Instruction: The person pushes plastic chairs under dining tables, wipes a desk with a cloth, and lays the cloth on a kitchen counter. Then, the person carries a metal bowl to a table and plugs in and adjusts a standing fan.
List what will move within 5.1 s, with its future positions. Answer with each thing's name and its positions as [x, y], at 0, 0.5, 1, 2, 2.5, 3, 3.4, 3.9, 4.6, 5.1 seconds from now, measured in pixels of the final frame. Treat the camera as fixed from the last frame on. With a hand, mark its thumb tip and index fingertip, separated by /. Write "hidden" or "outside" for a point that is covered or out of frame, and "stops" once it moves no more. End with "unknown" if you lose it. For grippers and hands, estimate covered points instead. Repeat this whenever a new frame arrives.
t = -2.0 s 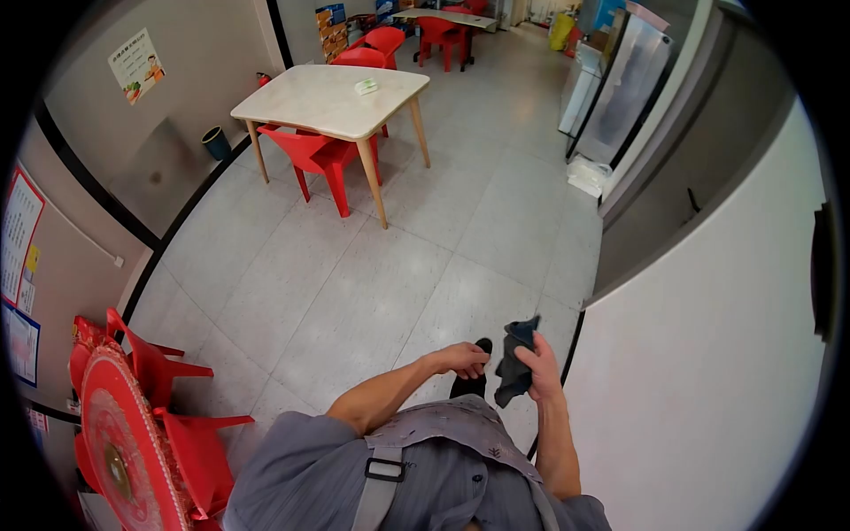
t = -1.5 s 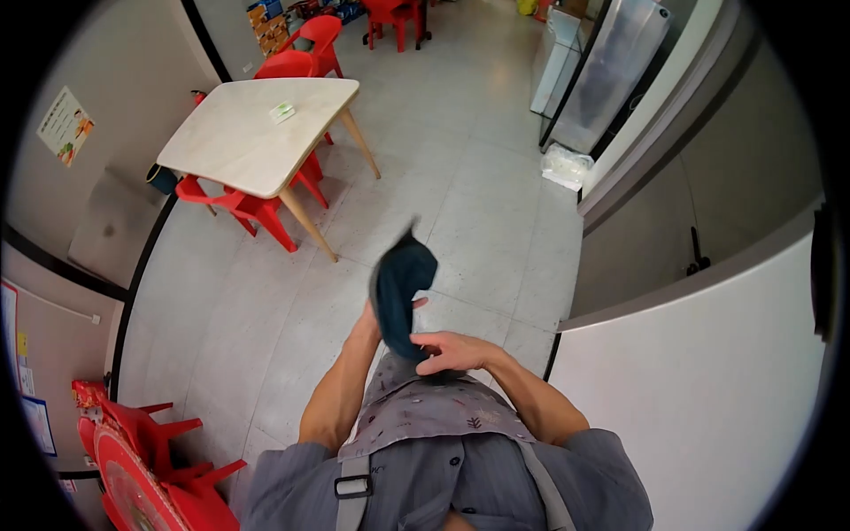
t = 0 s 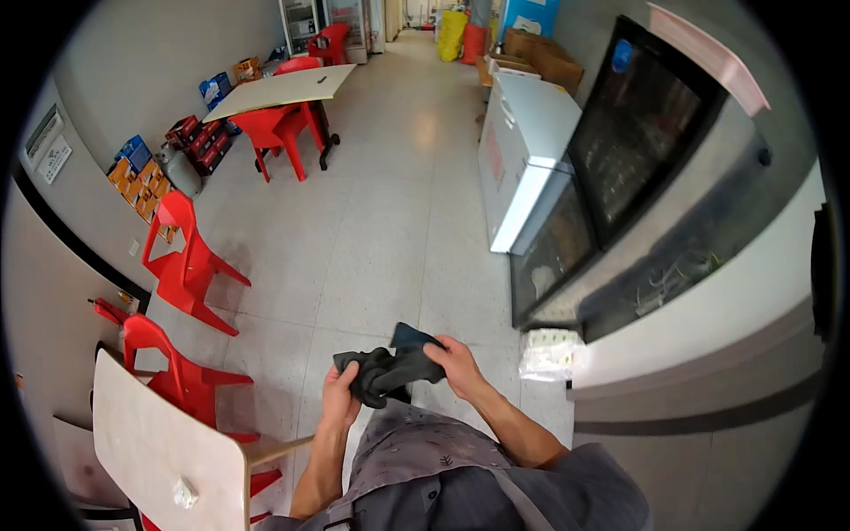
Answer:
dark teal and gray cloth: [390, 368] [411, 200] [392, 126] [384, 54] [383, 47] [369, 46] [377, 36] [393, 27] [428, 19] [453, 17]
left hand: [353, 362]/[358, 356] [387, 163]/[392, 163] [382, 99]/[386, 100] [362, 58]/[364, 60] [363, 59]/[364, 59] [370, 55]/[370, 56] [385, 34]/[385, 36] [397, 30]/[398, 30] [432, 16]/[434, 16] [456, 15]/[458, 16]
right hand: [431, 344]/[424, 343] [442, 214]/[442, 218] [414, 136]/[408, 137] [410, 46]/[410, 48] [398, 34]/[398, 36] [371, 34]/[370, 35] [378, 31]/[376, 32] [393, 24]/[392, 25] [432, 21]/[431, 23] [450, 17]/[453, 19]

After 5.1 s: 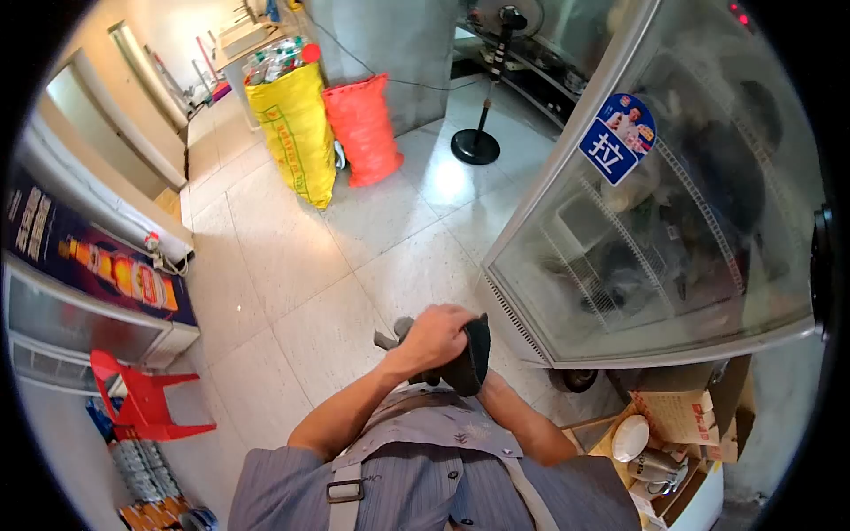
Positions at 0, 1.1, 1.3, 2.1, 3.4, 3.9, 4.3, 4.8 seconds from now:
dark teal and gray cloth: [461, 361] [507, 107] [528, 101] [587, 95] [669, 111] [691, 129] [702, 141] [713, 156]
left hand: [461, 334]/[472, 322] [494, 111]/[505, 88] [506, 87]/[521, 75] [580, 63]/[583, 63] [674, 93]/[676, 94] [692, 110]/[692, 109] [700, 124]/[701, 127] [726, 158]/[726, 160]
right hand: [429, 354]/[433, 325] [495, 94]/[502, 89] [511, 86]/[522, 83] [602, 106]/[604, 108] [669, 109]/[671, 108] [700, 132]/[701, 133] [711, 137]/[713, 138] [717, 144]/[717, 145]

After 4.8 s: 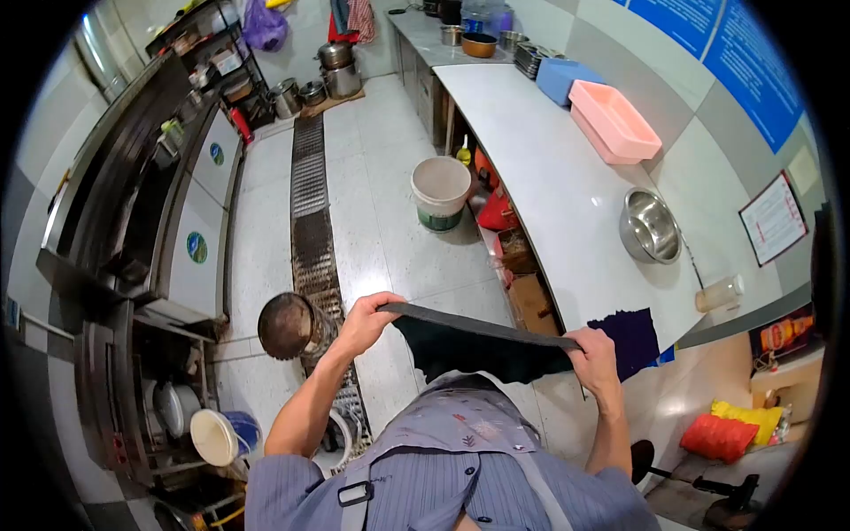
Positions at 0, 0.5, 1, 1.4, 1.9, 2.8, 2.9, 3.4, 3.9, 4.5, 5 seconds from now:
dark teal and gray cloth: [478, 346] [476, 245] [528, 178] [547, 183] [549, 192] [542, 182] stops
stainless steel bowl: [651, 226] [651, 226] [651, 226] [651, 226] [651, 226] [651, 226] [652, 229] [654, 226] [701, 368] [729, 397] [755, 393]
left hand: [400, 311]/[405, 308] [431, 183]/[435, 185] [532, 95]/[530, 99] [542, 153]/[551, 145] [536, 178]/[542, 162] [627, 217]/[610, 230] [636, 221]/[623, 237] [632, 247]/[634, 247] [681, 369]/[680, 366] [719, 396]/[716, 397] [749, 384]/[742, 375]
right hand: [569, 345]/[567, 340] [547, 291]/[549, 291] [594, 199]/[597, 206] [545, 189]/[563, 188] [539, 206]/[560, 203] [470, 454]/[471, 462] [471, 456]/[470, 463] [543, 489]/[534, 492] [643, 440]/[638, 443] [719, 437]/[707, 430] [746, 416]/[745, 417]

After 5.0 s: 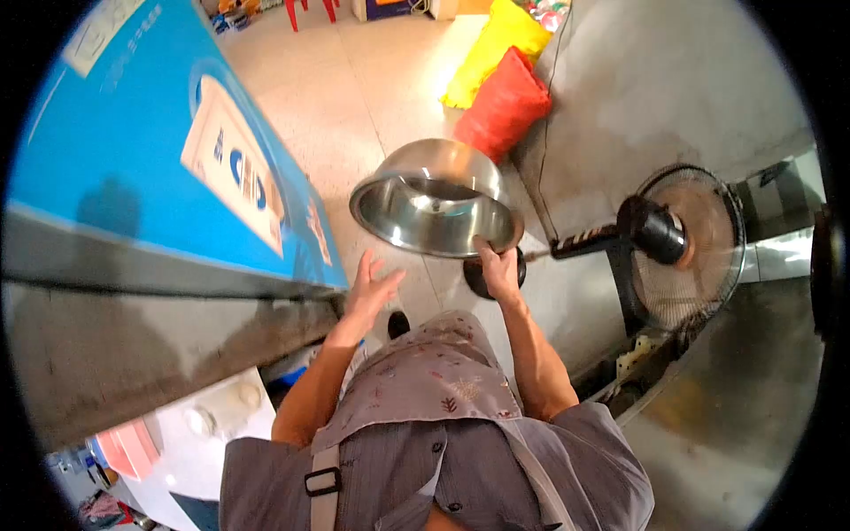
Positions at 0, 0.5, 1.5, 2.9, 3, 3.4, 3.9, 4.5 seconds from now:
stainless steel bowl: [436, 199] [420, 47] [348, 22] [141, 55] [137, 59] [119, 70] [103, 77] [103, 77]
left hand: [399, 272]/[379, 254] [353, 233]/[343, 234] [292, 75]/[292, 83] [143, 105]/[146, 108] [139, 99]/[141, 103] [146, 122]/[147, 124] [127, 114]/[129, 116] [125, 123]/[126, 125]
right hand: [478, 243]/[483, 228] [475, 53]/[473, 35] [373, 39]/[372, 42] [160, 58]/[161, 59] [155, 61]/[156, 62] [135, 72]/[136, 72] [116, 81]/[118, 83] [182, 61]/[184, 62]

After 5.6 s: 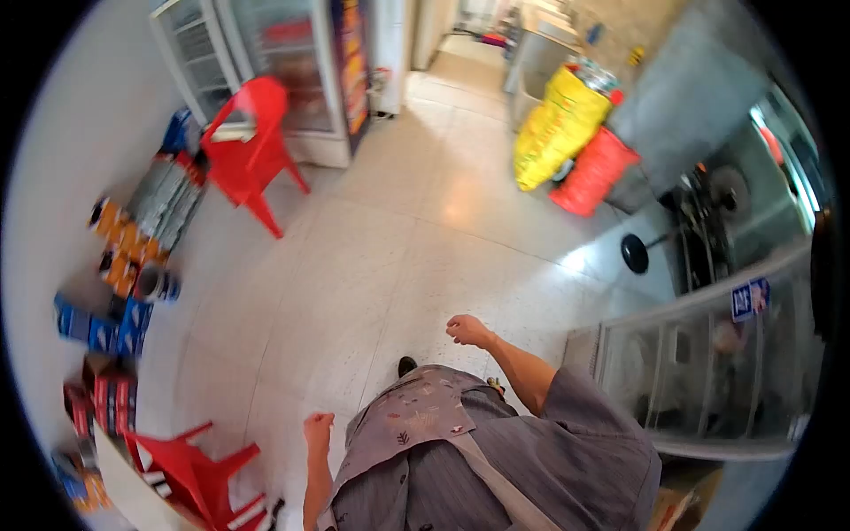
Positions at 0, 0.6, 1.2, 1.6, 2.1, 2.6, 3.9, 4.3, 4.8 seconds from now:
black power plug with cord: hidden hidden [636, 57] [636, 57] [636, 57] [636, 57] [629, 67] [637, 118] [638, 136]
left hand: [331, 418]/[331, 418] [546, 69]/[548, 65] [608, 14]/[606, 13] [647, 44]/[648, 45] [632, 69]/[633, 63] [630, 55]/[628, 45] stops
right hand: [449, 331]/[449, 331] [511, 359]/[510, 364] [527, 303]/[522, 307] [586, 249]/[583, 252] [627, 145]/[628, 146] [639, 73]/[640, 74] [635, 67]/[635, 70] [641, 119]/[640, 123] [641, 138]/[639, 140]

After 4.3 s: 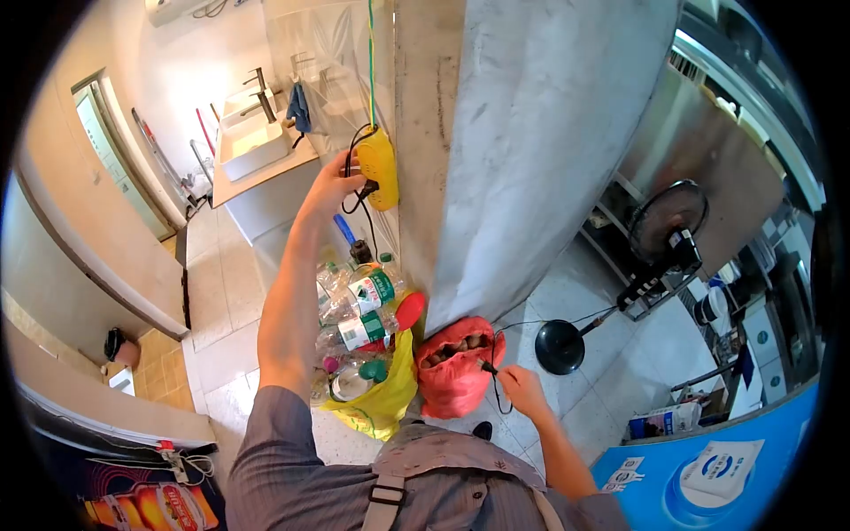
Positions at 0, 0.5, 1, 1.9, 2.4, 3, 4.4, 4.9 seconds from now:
black power plug with cord: [487, 368] [506, 384] [496, 383] [640, 355] [666, 344] [662, 283] [664, 342] [660, 348]
left hand: [363, 178]/[363, 154] [373, 178]/[358, 152] [379, 180]/[368, 154] [616, 410]/[616, 400] [670, 361]/[672, 364] [663, 297]/[669, 305] [678, 343]/[677, 343] [674, 349]/[673, 350]
right hand: [501, 374]/[500, 377] [516, 394]/[513, 397] [507, 391]/[507, 393] [652, 375]/[647, 373] [685, 388]/[681, 387] [680, 311]/[674, 312] [672, 264]/[661, 260] [662, 260]/[652, 267]

